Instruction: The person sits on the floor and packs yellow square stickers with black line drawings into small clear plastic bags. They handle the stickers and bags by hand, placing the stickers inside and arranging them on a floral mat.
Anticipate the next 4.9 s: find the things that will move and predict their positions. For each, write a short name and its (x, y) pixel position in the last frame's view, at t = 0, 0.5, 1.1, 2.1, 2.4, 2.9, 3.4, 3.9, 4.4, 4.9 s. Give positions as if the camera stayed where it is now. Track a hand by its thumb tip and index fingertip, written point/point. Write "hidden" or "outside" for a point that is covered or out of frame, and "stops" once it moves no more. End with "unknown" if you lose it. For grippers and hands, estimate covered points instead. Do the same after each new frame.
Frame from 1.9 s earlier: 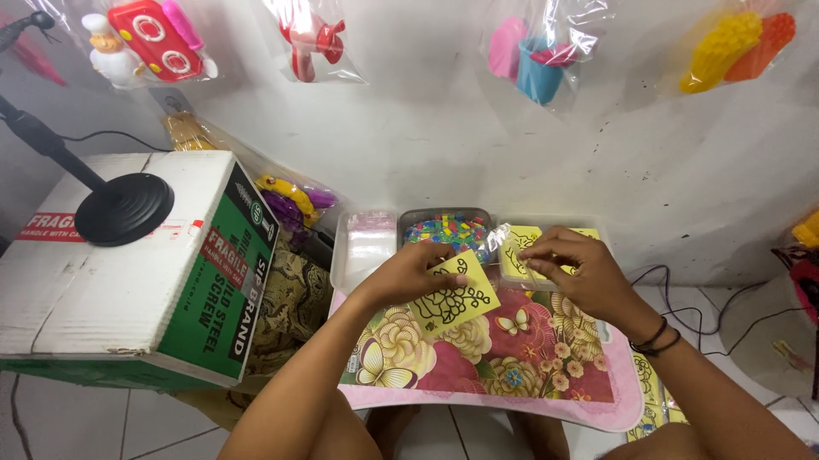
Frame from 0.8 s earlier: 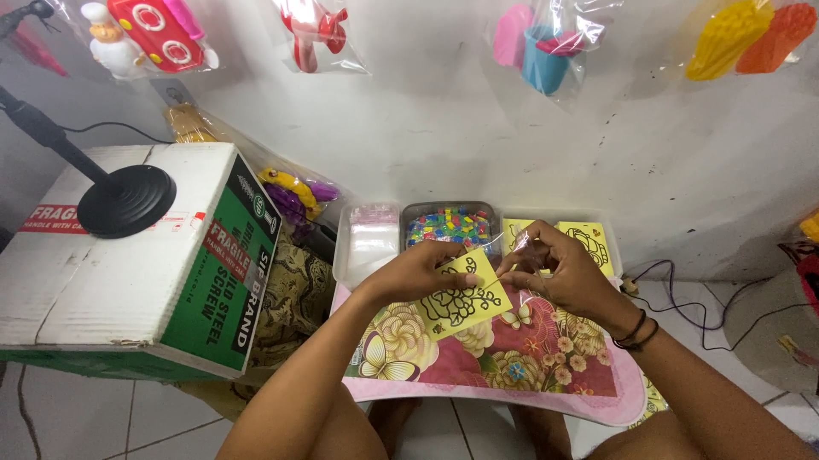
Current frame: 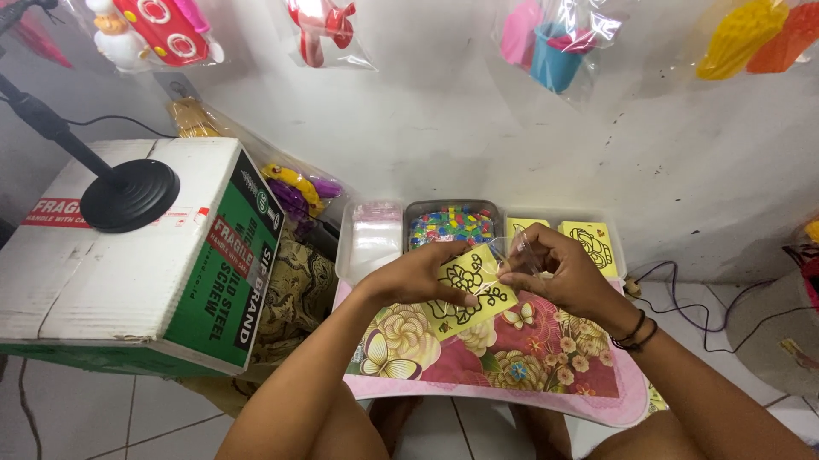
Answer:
yellow sticker in clear plastic bag: (468, 293) (464, 287) (464, 286) (466, 285) (464, 284) (435, 309) (427, 309) (430, 303) (431, 301) (441, 296)
left hand: (468, 294)/(470, 263) (463, 294)/(465, 261) (467, 294)/(468, 261) (469, 295)/(467, 263) (467, 294)/(465, 262) (427, 327)/(446, 288) (424, 325)/(445, 287) (428, 320)/(449, 280) (430, 317)/(455, 273) (436, 311)/(453, 268)
right hand: (505, 283)/(513, 255) (518, 268)/(516, 252) (537, 247)/(504, 245) (532, 250)/(497, 255) (528, 254)/(495, 257) (513, 247)/(507, 239) (502, 275)/(488, 248) (498, 275)/(492, 260) (507, 257)/(497, 243) (538, 258)/(536, 244)

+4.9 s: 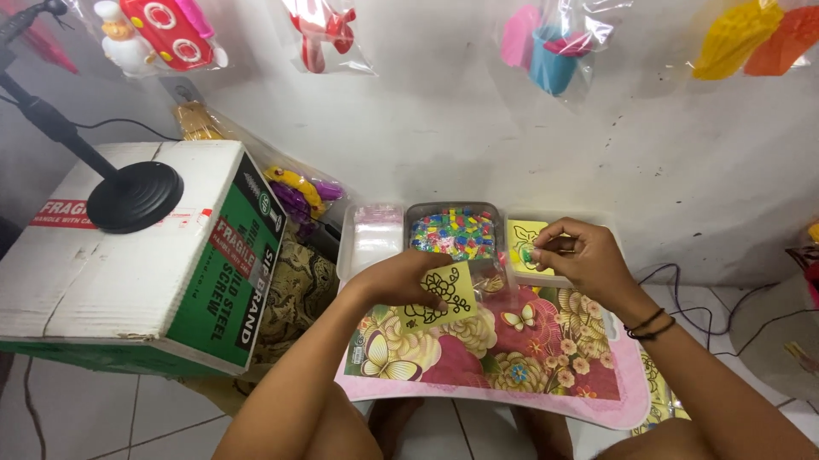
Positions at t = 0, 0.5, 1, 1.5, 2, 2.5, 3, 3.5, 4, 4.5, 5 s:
yellow sticker in clear plastic bag: (442, 294) (460, 297) (467, 302) (466, 302) (465, 305) (464, 309) (465, 308) (465, 312) (467, 310) (467, 310) (471, 318)
pinch of small colorful plastic pieces: (530, 257) (517, 280) (496, 280) (471, 287) (462, 290) (462, 297) (462, 294) (460, 297) (461, 295) (460, 295) (467, 299)
left hand: (437, 308)/(454, 266) (454, 311)/(465, 271) (465, 318)/(475, 278) (467, 322)/(478, 278) (464, 324)/(479, 280) (465, 323)/(479, 277) (466, 322)/(481, 273) (467, 324)/(485, 272) (467, 324)/(483, 280) (468, 324)/(482, 282) (473, 313)/(480, 296)
right hand: (538, 256)/(536, 242) (543, 275)/(542, 263) (522, 276)/(522, 234) (494, 283)/(490, 241) (487, 284)/(482, 277) (483, 291)/(485, 284) (482, 294)/(482, 289) (478, 301)/(485, 295) (486, 298)/(489, 290) stops

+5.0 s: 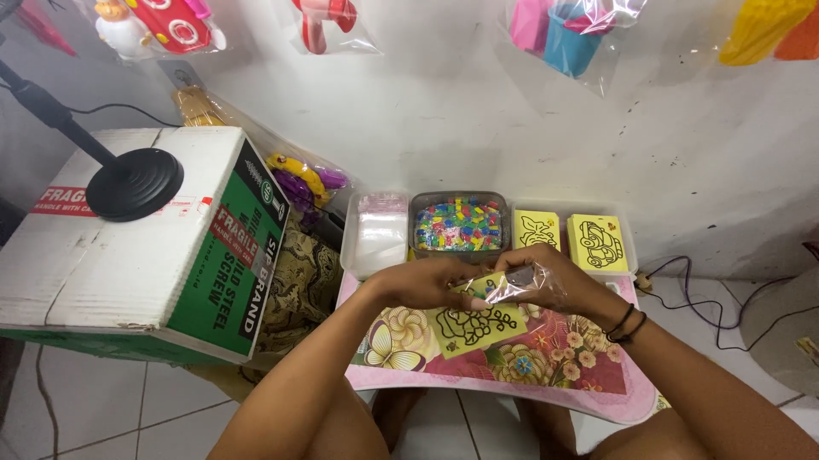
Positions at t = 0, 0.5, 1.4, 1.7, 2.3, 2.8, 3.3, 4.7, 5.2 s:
yellow sticker in clear plastic bag: (477, 314) (482, 320) (489, 286) (480, 245) (479, 246) (478, 246) (480, 248) (496, 266) (495, 271)
pinch of small colorful plastic pieces: (473, 295) (477, 302) (473, 281) (465, 248) (466, 250) (464, 249) (465, 251) (485, 277) (485, 281)
left hand: (479, 310)/(486, 292) (465, 315)/(486, 286) (466, 282)/(483, 257) (462, 254)/(464, 219) (473, 264)/(465, 216) (487, 279)/(469, 228) (486, 284)/(469, 227) (470, 264)/(463, 229) (469, 260)/(467, 226)
right hand: (497, 297)/(499, 288) (496, 303)/(497, 296) (544, 226)/(519, 225) (529, 243)/(510, 234) (509, 259)/(508, 248) (511, 263)/(506, 249) (506, 260)/(509, 252) (525, 262)/(517, 255) (519, 264)/(517, 266)

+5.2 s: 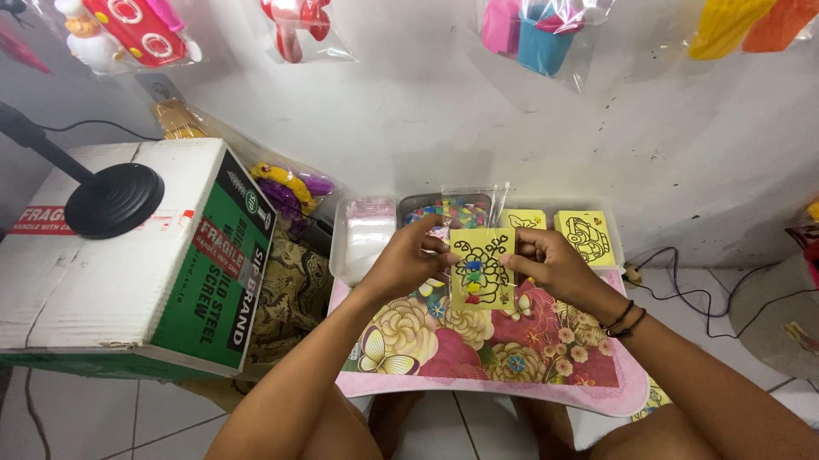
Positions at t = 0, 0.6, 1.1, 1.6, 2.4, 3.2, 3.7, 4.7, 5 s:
yellow sticker in clear plastic bag: (482, 268) (480, 268) (477, 267) (477, 264) (480, 263) (483, 262) (480, 263) (471, 252) (472, 253)
pinch of small colorful plastic pieces: (472, 279) (469, 277) (466, 273) (468, 268) (471, 271) (474, 267) (470, 268) (461, 260) (463, 261)
left hand: (456, 258)/(452, 225) (441, 230)/(437, 211) (444, 235)/(435, 221) (443, 240)/(448, 230) (446, 236)/(447, 243) (467, 277)/(464, 201) (477, 270)/(457, 200) (476, 258)/(451, 206) (473, 264)/(451, 208)
right hand: (505, 260)/(504, 263) (502, 262)/(499, 227) (511, 254)/(497, 215) (513, 252)/(498, 232) (515, 247)/(510, 244) (520, 242)/(516, 235) (519, 242)/(514, 235) (497, 283)/(499, 194) (495, 280)/(495, 193)

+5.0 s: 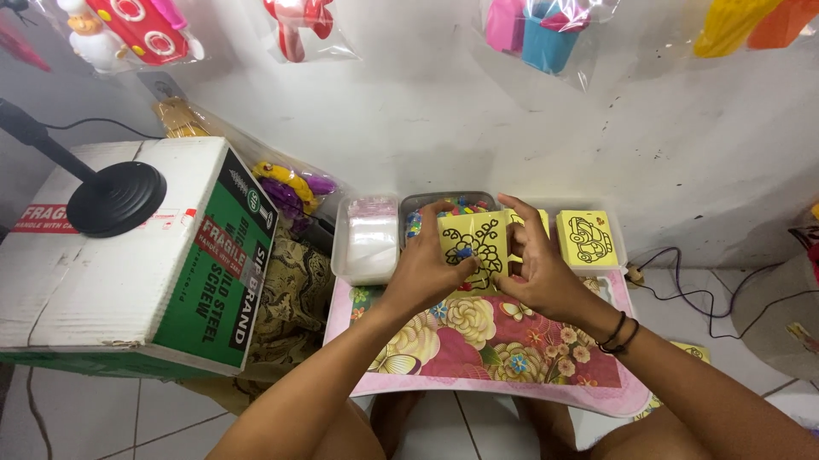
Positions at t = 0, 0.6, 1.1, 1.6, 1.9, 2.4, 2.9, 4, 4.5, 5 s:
yellow sticker in clear plastic bag: (473, 252) (475, 252) (475, 260) (486, 258) (484, 265) (494, 268) (493, 274) (481, 270) stops
pinch of small colorful plastic pieces: (465, 259) (466, 259) (463, 271) (476, 269) (472, 276) (484, 279) (483, 287) (470, 282) (476, 283) (469, 285)
left hand: (475, 263)/(452, 207) (480, 258)/(452, 208) (481, 259)/(449, 210) (450, 229)/(450, 238) (451, 231)/(448, 240) (444, 223)/(446, 247) (456, 238)/(454, 236) (449, 233)/(448, 232) (450, 237)/(454, 238) (449, 236)/(448, 240)
right hand: (496, 279)/(497, 192) (498, 280)/(492, 193) (501, 258)/(505, 197) (508, 247)/(512, 204) (517, 241)/(512, 221) (531, 232)/(524, 231) (526, 236)/(521, 238) (518, 240)/(512, 237) stops

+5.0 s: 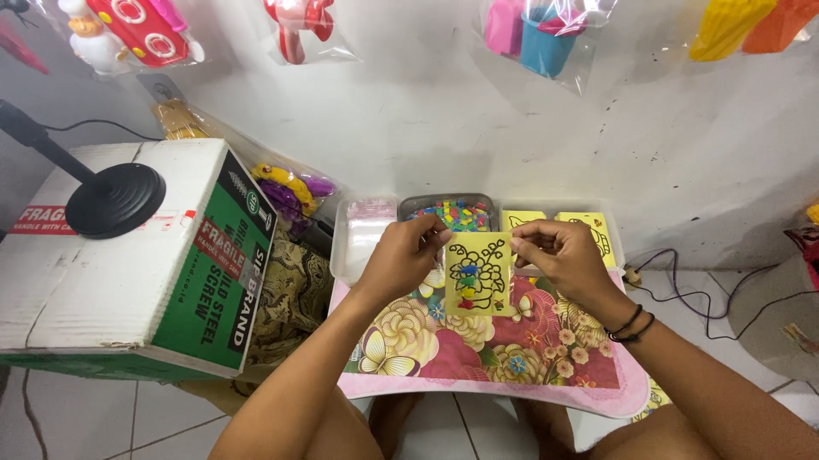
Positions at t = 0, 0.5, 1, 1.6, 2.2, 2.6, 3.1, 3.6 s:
yellow sticker in clear plastic bag: (477, 272) (475, 272) (475, 272) (479, 273) (480, 278) (480, 274) (485, 266) (501, 262)
pinch of small colorful plastic pieces: (467, 285) (465, 284) (465, 283) (470, 286) (471, 288) (472, 285) (474, 279) (493, 273)
left hand: (446, 236)/(445, 240) (446, 235)/(446, 243) (446, 237)/(448, 244) (448, 245)/(446, 249) (452, 248)/(449, 250) (450, 243)/(444, 249) (453, 236)/(449, 248) (468, 262)/(463, 269)
right hand: (517, 243)/(509, 236) (516, 252)/(509, 236) (514, 252)/(510, 240) (515, 247)/(509, 238) (511, 248)/(512, 249) (514, 240)/(513, 240) (513, 247)/(513, 245) (532, 246)/(534, 246)

